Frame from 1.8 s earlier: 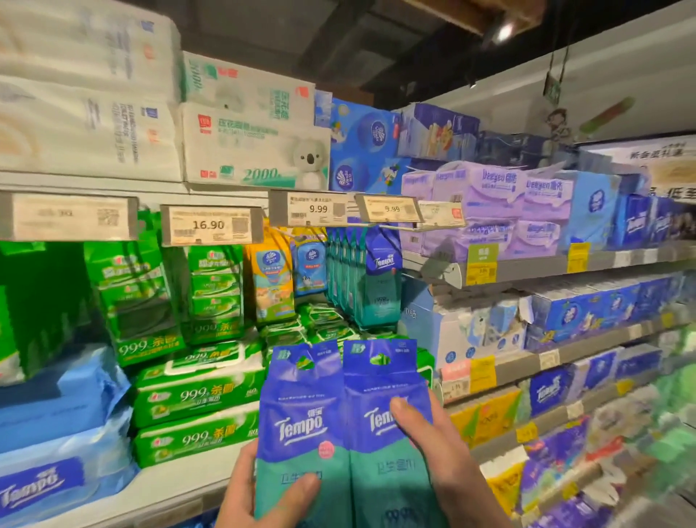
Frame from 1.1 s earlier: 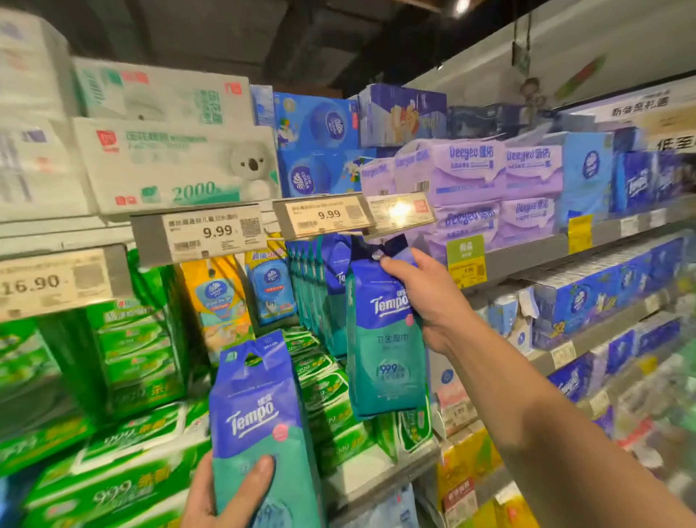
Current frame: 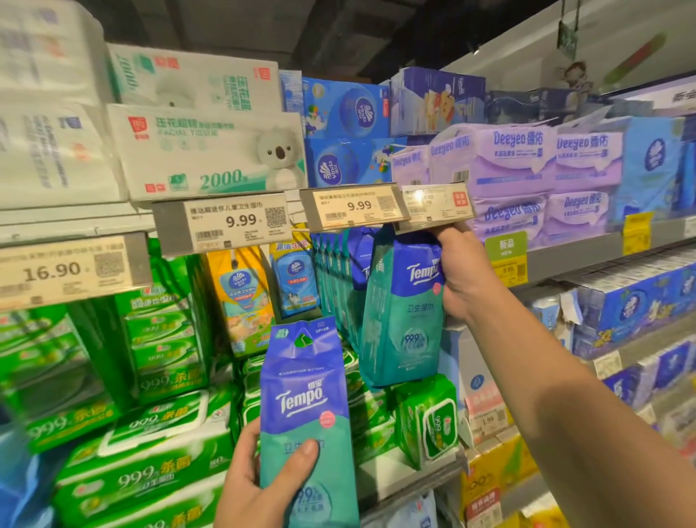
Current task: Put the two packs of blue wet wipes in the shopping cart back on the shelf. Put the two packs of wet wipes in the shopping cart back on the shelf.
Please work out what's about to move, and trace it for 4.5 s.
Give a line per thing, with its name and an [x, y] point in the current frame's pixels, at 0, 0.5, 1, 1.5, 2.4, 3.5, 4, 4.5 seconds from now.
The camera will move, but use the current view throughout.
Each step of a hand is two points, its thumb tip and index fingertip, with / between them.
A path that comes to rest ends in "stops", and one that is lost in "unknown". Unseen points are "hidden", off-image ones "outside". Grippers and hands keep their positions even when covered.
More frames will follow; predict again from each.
blue and teal Tempo wet wipes pack: [405, 307] [409, 302] [385, 296] [399, 277] hidden hidden hidden hidden
blue and teal Tempo wet wipes pack: [307, 427] [295, 449] [313, 450] [397, 420] [418, 320] [400, 299] [400, 299] hidden
left hand: [322, 463]/[309, 424] [325, 504]/[298, 443] [345, 514]/[314, 447] [443, 461]/[388, 394] [425, 331]/[407, 294] [418, 366]/[403, 392] outside unknown
right hand: [415, 225]/[416, 208] [416, 220]/[419, 206] [393, 225]/[399, 243] [430, 277]/[404, 299] [417, 229]/[416, 214] [465, 326]/[476, 334] outside unknown

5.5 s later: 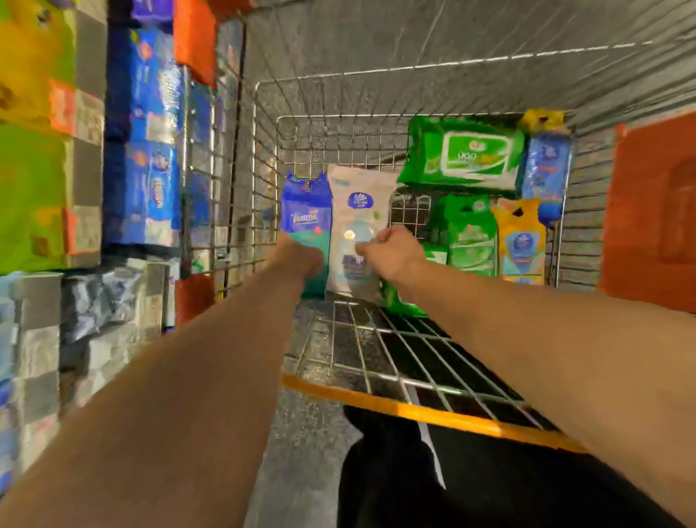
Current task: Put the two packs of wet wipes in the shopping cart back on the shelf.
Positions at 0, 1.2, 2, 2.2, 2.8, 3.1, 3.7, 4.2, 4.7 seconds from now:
blue and teal Tempo wet wipes pack: [306, 232] [308, 234] [312, 227] [305, 227] [308, 181] [127, 415] hidden hidden hidden
pale pink Vinda wet wipes pack: [358, 231] [362, 233] [353, 232] [354, 225] [411, 124] [263, 345] hidden hidden hidden
left hand: [309, 251]/[302, 260] [308, 252]/[292, 245] [322, 229]/[296, 219] [308, 222]/[293, 214] [224, 146]/[312, 158] unknown
right hand: [355, 248]/[372, 246] [334, 231]/[364, 234] [321, 211]/[355, 220] [333, 208]/[354, 211] [427, 26]/[353, 73] unknown

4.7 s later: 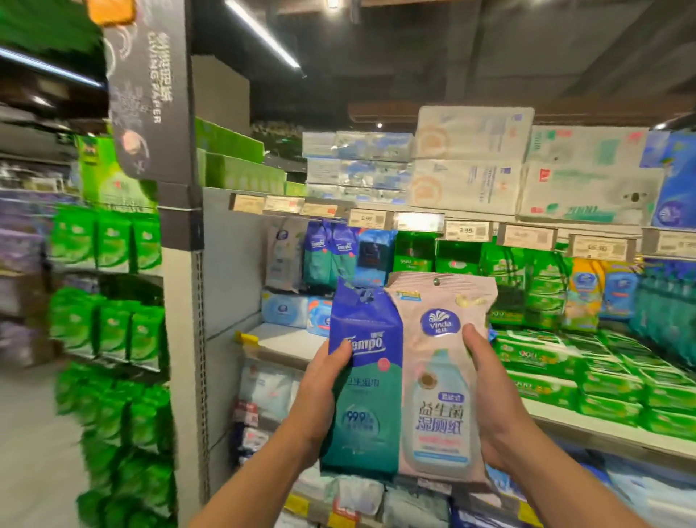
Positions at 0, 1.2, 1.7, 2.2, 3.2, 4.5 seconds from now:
blue and teal Tempo wet wipes pack: [364, 381] [297, 289] [308, 263] [315, 251] [330, 256] [319, 244]
pale pink Vinda wet wipes pack: [440, 379] [337, 289] [343, 285] [344, 286] [349, 296] [275, 299]
left hand: [359, 348]/[368, 346] [309, 269]/[308, 263] [315, 231]/[316, 231] [322, 216]/[325, 214] [332, 217]/[335, 226] [266, 285]/[274, 272]
right hand: [463, 326]/[421, 332] [328, 284]/[334, 278] [332, 276]/[347, 272] [329, 279]/[349, 278] [338, 288]/[352, 288] [291, 259]/[295, 261]

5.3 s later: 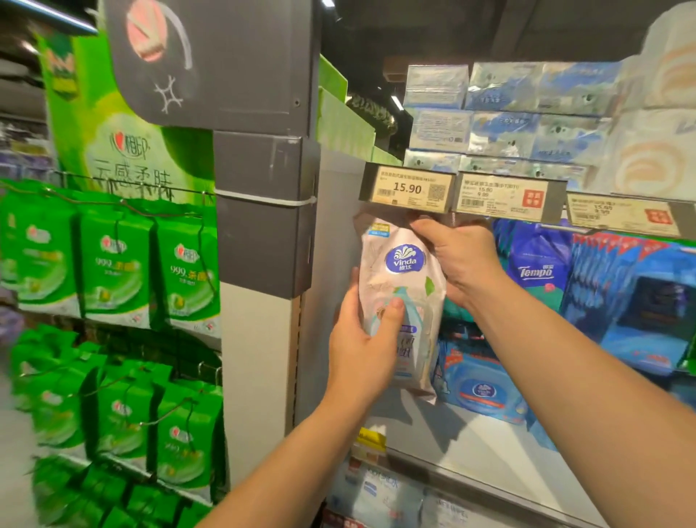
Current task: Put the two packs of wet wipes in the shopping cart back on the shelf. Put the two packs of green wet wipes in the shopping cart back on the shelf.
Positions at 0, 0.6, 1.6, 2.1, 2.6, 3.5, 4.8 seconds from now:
pale pink Vinda wet wipes pack: [400, 305] [398, 295] [395, 292] [395, 292] [396, 276] [394, 275] hidden
left hand: [401, 300]/[370, 273] [398, 320]/[358, 283] [434, 372]/[362, 284] [432, 369]/[372, 288] [402, 364]/[389, 334] [497, 481]/[463, 480] unknown
right hand: [404, 229]/[409, 232] [402, 221]/[407, 212] [402, 216]/[409, 207] [393, 207]/[419, 218] [411, 211]/[421, 218] [516, 417]/[519, 444] unknown

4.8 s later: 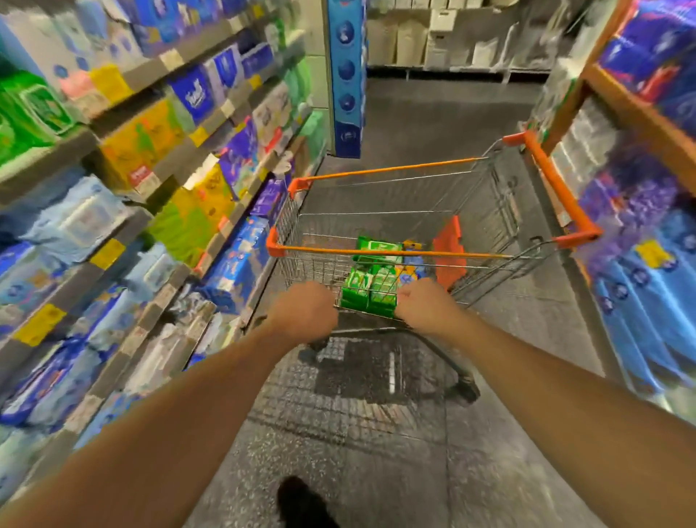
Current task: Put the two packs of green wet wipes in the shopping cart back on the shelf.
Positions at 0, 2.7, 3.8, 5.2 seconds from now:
small green wet wipes pack: hidden [355, 280] [340, 244] [201, 157]
small green wet wipes pack: [358, 290] [369, 249] [368, 250] [233, 206]
left hand: [328, 307]/[317, 321] [350, 280]/[339, 277] [341, 234]/[340, 247] [157, 140]/[185, 154]
right hand: [404, 305]/[404, 311] [378, 242]/[381, 250] [370, 228]/[375, 246] [233, 147]/[209, 172]

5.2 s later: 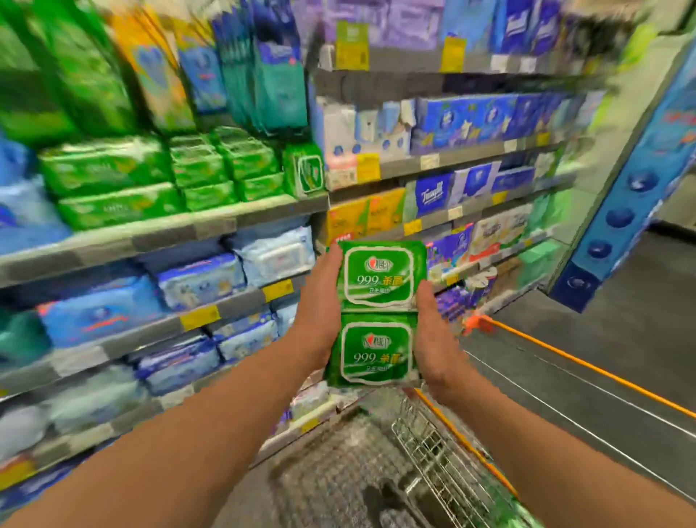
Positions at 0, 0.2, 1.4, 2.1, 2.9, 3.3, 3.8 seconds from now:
small green wet wipes pack: [380, 277] [315, 257] [271, 174] [268, 180] stops
small green wet wipes pack: [374, 349] [310, 342] [277, 223] [290, 216] [214, 184] [208, 184] [204, 183]
left hand: [345, 247]/[368, 264] [269, 222]/[298, 241] [274, 175]/[252, 165] [269, 186]/[239, 178] [213, 191]/[198, 187] [211, 193]/[174, 179] [264, 224]/[239, 230]
right hand: [419, 286]/[376, 297] [352, 258]/[322, 268] [272, 210]/[281, 201] [297, 218]/[297, 216] [233, 182]/[243, 181] [283, 201]/[280, 203] [305, 237]/[312, 244]

